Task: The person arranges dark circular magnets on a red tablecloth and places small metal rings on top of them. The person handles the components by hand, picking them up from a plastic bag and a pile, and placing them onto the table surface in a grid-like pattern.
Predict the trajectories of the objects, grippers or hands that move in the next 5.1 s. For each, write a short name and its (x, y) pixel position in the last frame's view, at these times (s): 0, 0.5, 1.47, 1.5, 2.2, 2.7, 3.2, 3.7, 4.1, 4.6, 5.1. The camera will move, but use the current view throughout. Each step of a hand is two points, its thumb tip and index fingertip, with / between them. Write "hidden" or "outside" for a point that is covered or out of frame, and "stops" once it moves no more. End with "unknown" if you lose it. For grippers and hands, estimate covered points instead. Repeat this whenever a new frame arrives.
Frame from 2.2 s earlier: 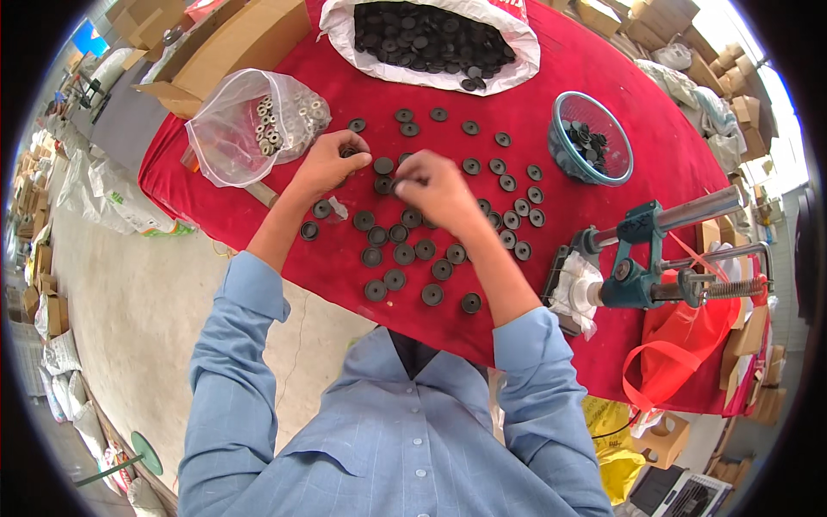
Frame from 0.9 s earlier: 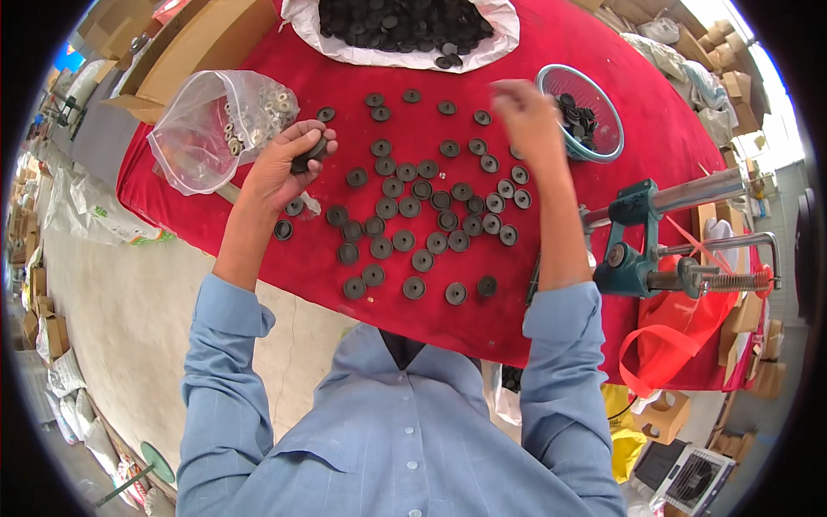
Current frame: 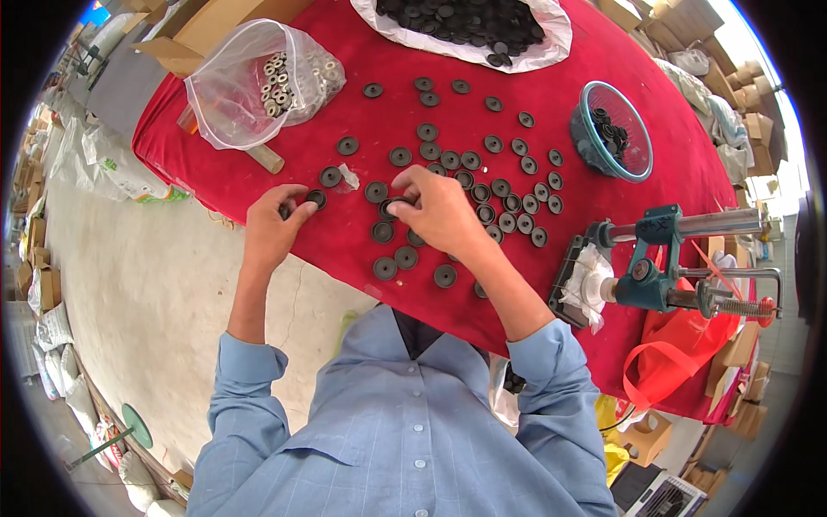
handful of black discs: (291, 207) (318, 214) (373, 238) (373, 240) (384, 181) (451, 180) (455, 183) (457, 183) (434, 161) (402, 142) (538, 99)
handful of black discs: (394, 207) (412, 244) (448, 319) (456, 314) (476, 215) (468, 193) (489, 200) (507, 204) (507, 206) (482, 208) (624, 132)
left hand: (308, 206)/(303, 193) (333, 208)/(331, 195) (379, 244)/(377, 222) (379, 245)/(376, 223) (397, 156)/(404, 157) (450, 178)/(460, 164) (446, 183)/(464, 177) (446, 187)/(464, 178) (441, 171)/(450, 155) (416, 148)/(424, 135) (548, 104)/(550, 98)
right hand: (393, 210)/(401, 195) (399, 194)/(403, 179) (430, 308)/(434, 301) (438, 302)/(443, 296) (467, 219)/(487, 206) (463, 204)/(478, 183) (479, 196)/(488, 186) (504, 204)/(512, 193) (503, 204)/(517, 188) (474, 219)/(492, 200) (610, 125)/(625, 117)

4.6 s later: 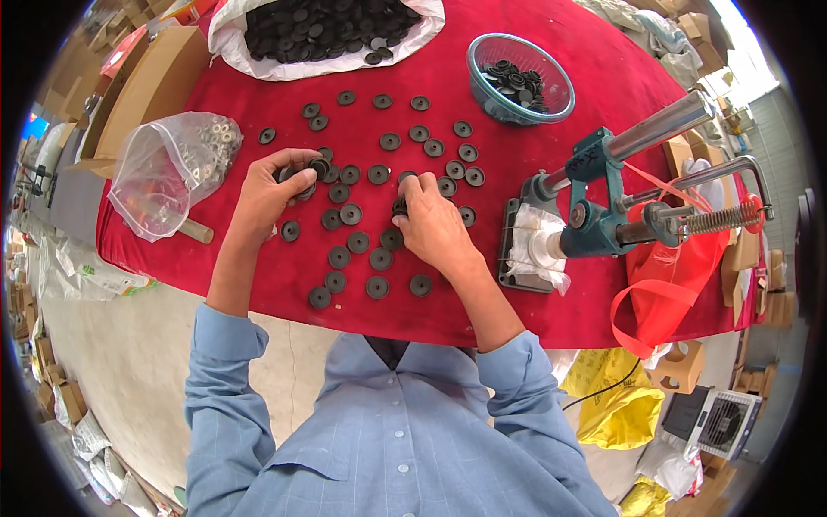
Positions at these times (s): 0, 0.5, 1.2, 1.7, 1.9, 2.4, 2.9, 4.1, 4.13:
handful of black discs: (300, 176) (416, 79) hidden hidden hidden hidden hidden hidden hidden
handful of black discs: (402, 207) (518, 74) hidden hidden hidden hidden hidden hidden hidden
left hand: (313, 176)/(319, 160) (425, 81)/(431, 72) (317, 65)/(326, 73) (330, 124)/(325, 90) (353, 140)/(357, 105) (293, 176)/(286, 136) (334, 205)/(316, 164) (294, 248)/(279, 216) (294, 248)/(279, 216)
right hand: (399, 220)/(409, 196) (500, 73)/(513, 58) (472, 84)/(463, 78) (392, 109)/(389, 86) (372, 132)/(367, 107) (444, 147)/(455, 125) (410, 173)/(420, 140) (446, 168)/(443, 143) (445, 168)/(441, 143)

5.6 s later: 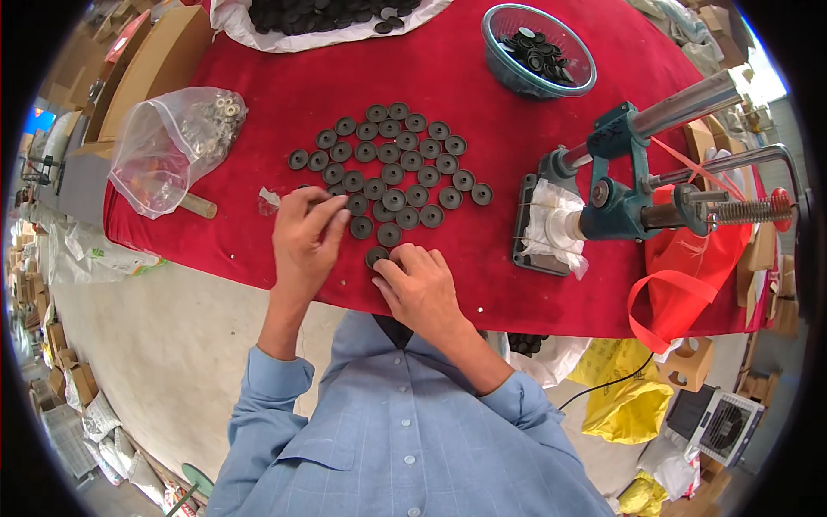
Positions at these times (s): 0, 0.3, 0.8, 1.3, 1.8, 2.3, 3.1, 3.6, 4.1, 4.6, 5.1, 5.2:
dark round disc: (377, 257) (405, 264) (434, 246) (438, 243) (426, 244) stops
dark round disc: (481, 194) (481, 194) (481, 194) (481, 194) (481, 194) (459, 200) stops
left hand: (343, 214)/(341, 197) (392, 217)/(393, 197) (364, 182)/(359, 165) (361, 181)/(368, 163) (317, 171)/(310, 143) (329, 184)/(318, 148) (352, 120)/(354, 87) (399, 147)/(407, 108) (338, 232)/(309, 185) (358, 249)/(316, 191) (395, 255)/(368, 221) (399, 256)/(375, 231)
right hand: (379, 282)/(381, 268) (408, 280)/(413, 272) (433, 263)/(440, 255) (436, 259)/(444, 252) (466, 220)/(476, 196) (468, 219)/(475, 191) (477, 214)/(480, 188) (463, 236)/(469, 205) (450, 247)/(440, 224) (436, 240)/(446, 228) (426, 249)/(437, 227) (425, 250)/(437, 228)

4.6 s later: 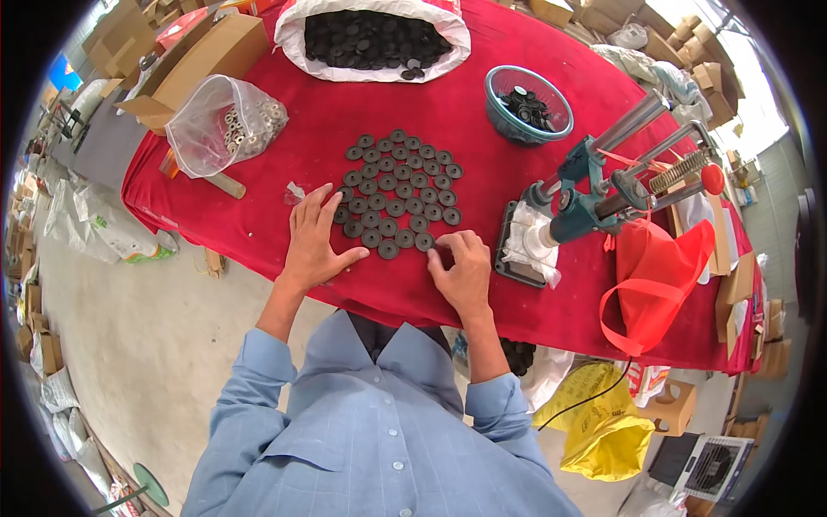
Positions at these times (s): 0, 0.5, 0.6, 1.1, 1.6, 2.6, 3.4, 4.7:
clear plastic bag of metal rings: (225, 124) (225, 124) (225, 124) (225, 124) (225, 124) (225, 124) (225, 124) (236, 140)
dark round disc: (424, 242) (426, 241) (424, 243) (426, 246) (443, 233) stops
left hand: (364, 251)/(339, 193) (396, 260)/(379, 226) (399, 262)/(383, 235) (406, 250)/(403, 233) (395, 236)/(392, 219) (309, 206)/(309, 193) (315, 157)/(325, 148) (264, 110)/(248, 105)
right hand: (432, 253)/(442, 243) (423, 258)/(435, 239) (422, 260)/(435, 240) (418, 261)/(431, 239) (442, 249)/(452, 235) (448, 253)/(452, 241) stops

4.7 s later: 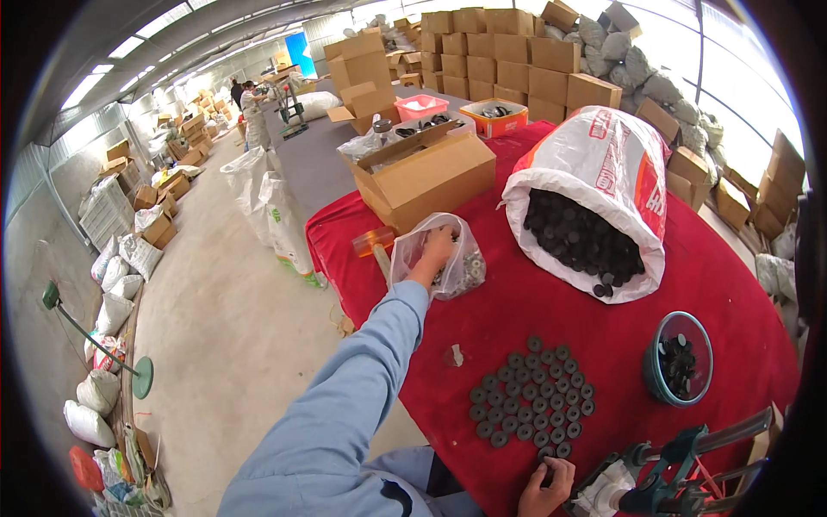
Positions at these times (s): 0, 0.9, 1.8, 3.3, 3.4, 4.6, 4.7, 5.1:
clear plastic bag of metal rings: (438, 256) (445, 260) (448, 270) (454, 276) (454, 276) (435, 272) stops
left hand: (474, 247)/(463, 232) (481, 265)/(472, 246) (482, 279)/(474, 263) (485, 279)/(478, 269) (485, 279)/(478, 269) (485, 278)/(488, 264) (485, 277)/(489, 263) (484, 283)/(486, 270)

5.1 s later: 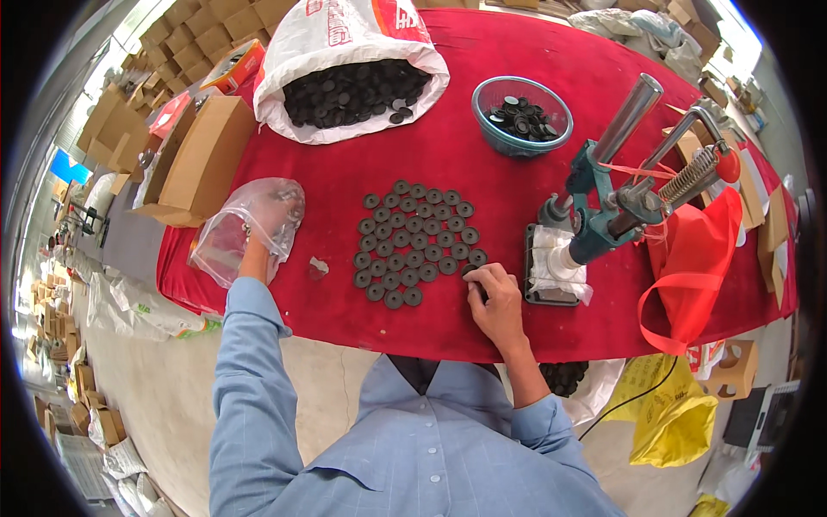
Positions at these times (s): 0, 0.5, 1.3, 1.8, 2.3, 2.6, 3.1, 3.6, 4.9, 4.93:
handful of small metal rings: hidden (270, 241) (411, 202) (411, 205) (448, 215) (464, 224) (447, 221) (431, 219) stops
left hand: (293, 201)/(289, 190) (265, 198)/(270, 196) (396, 168)/(400, 172) (383, 180)/(386, 175) (389, 190)/(391, 183) (383, 204)/(383, 199) (413, 221)/(414, 208) (382, 194)/(382, 188) (293, 213)/(277, 199) (297, 213)/(279, 199)
right hand: (472, 285)/(469, 278) (472, 277)/(470, 269) (421, 184)/(407, 177) (419, 191)/(413, 179) (448, 199)/(438, 186) (470, 201)/(464, 189) (466, 188)/(459, 173) (462, 175)/(458, 164) (465, 182)/(462, 176) (465, 184)/(460, 178)

